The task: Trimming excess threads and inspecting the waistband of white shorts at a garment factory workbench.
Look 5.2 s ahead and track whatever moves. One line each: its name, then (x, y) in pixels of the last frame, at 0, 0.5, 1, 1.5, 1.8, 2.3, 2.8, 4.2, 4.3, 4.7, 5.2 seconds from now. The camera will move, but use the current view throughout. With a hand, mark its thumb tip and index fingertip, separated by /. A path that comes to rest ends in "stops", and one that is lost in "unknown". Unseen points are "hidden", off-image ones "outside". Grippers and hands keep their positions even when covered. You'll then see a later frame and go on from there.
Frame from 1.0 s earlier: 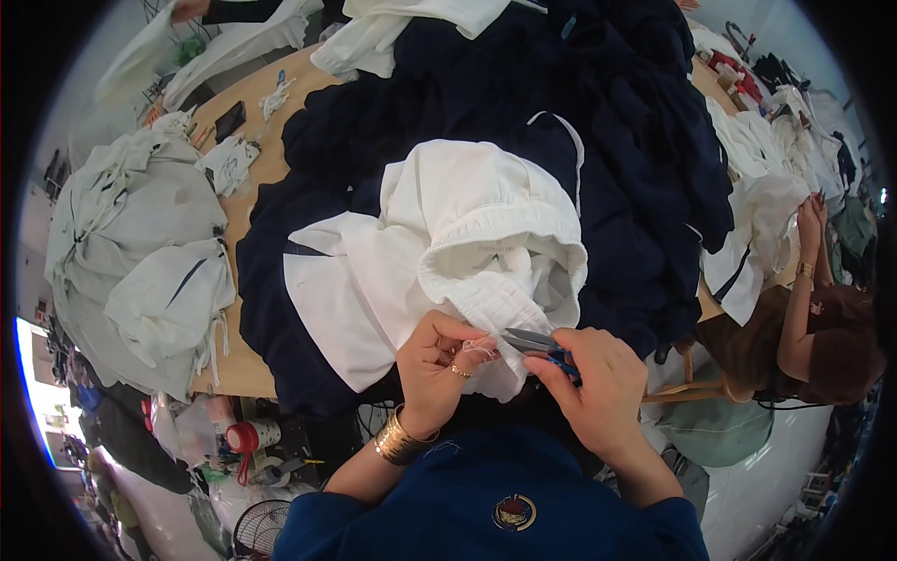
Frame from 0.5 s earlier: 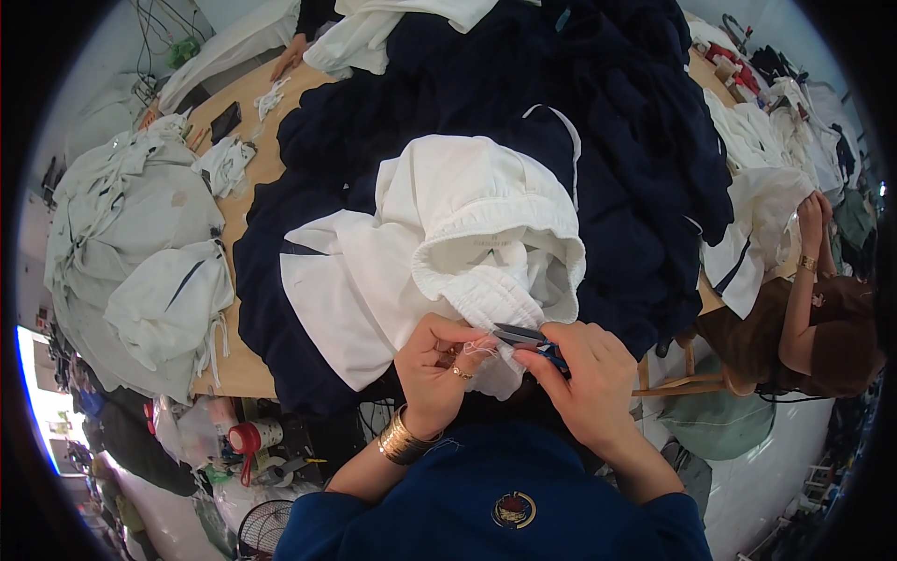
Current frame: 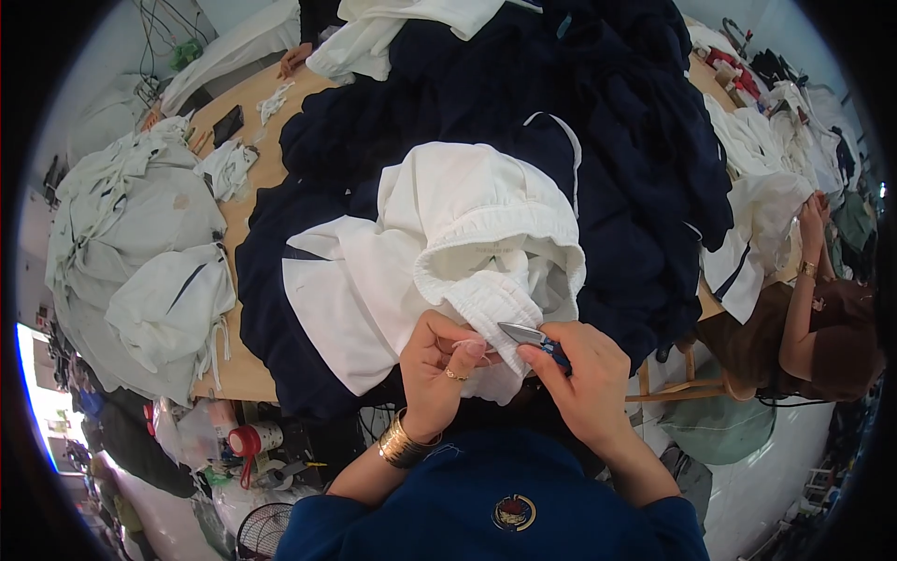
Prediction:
blue-handled thread snips: (542, 342) (551, 338) (525, 366) (514, 320) (503, 356) (547, 336) (571, 309) (559, 300) (556, 306) (543, 327) (541, 329)
left hand: (474, 346)/(467, 336) (486, 348)/(458, 297) (499, 354)/(463, 272) (500, 344)/(465, 274) (492, 335)/(485, 307) (465, 322)/(461, 328) (479, 340)/(486, 303) (491, 331)/(474, 325) (490, 325)/(473, 324) (489, 314)/(475, 318) (501, 313)/(489, 311)
right hand: (520, 353)/(544, 336) (528, 347)/(548, 327) (512, 345)/(501, 321) (506, 332)/(512, 311) (501, 362)/(501, 334) (532, 354)/(557, 319) (523, 338)/(536, 321) (528, 327)/(529, 321) (526, 328)/(532, 318) (523, 348)/(552, 326) (521, 345)/(554, 328)

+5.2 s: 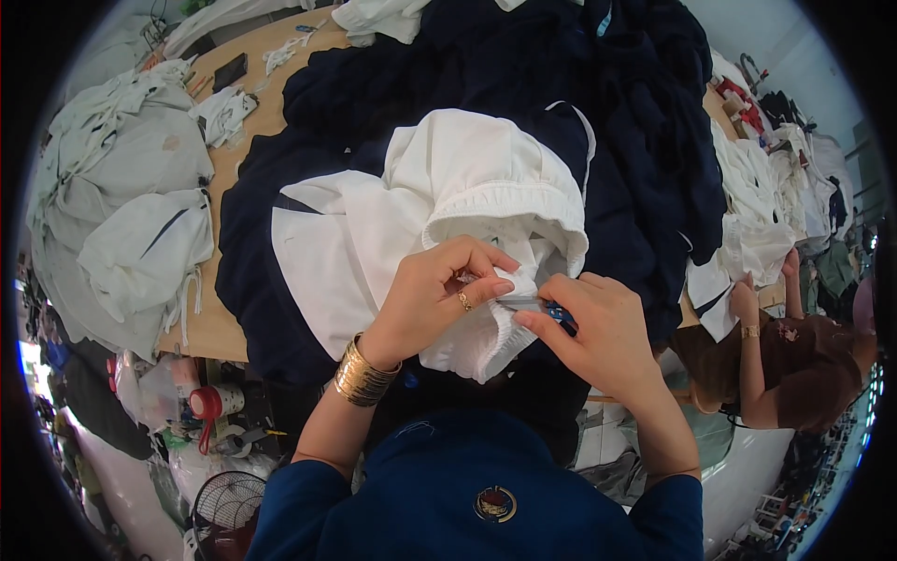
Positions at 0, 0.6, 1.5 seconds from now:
blue-handled thread snips: (542, 307) (543, 309) (575, 295)
left hand: (504, 287)/(490, 283) (506, 288)/(489, 285) (494, 267)/(489, 272)
right hand: (521, 321)/(553, 309) (522, 323)/(553, 308) (529, 309)/(554, 277)

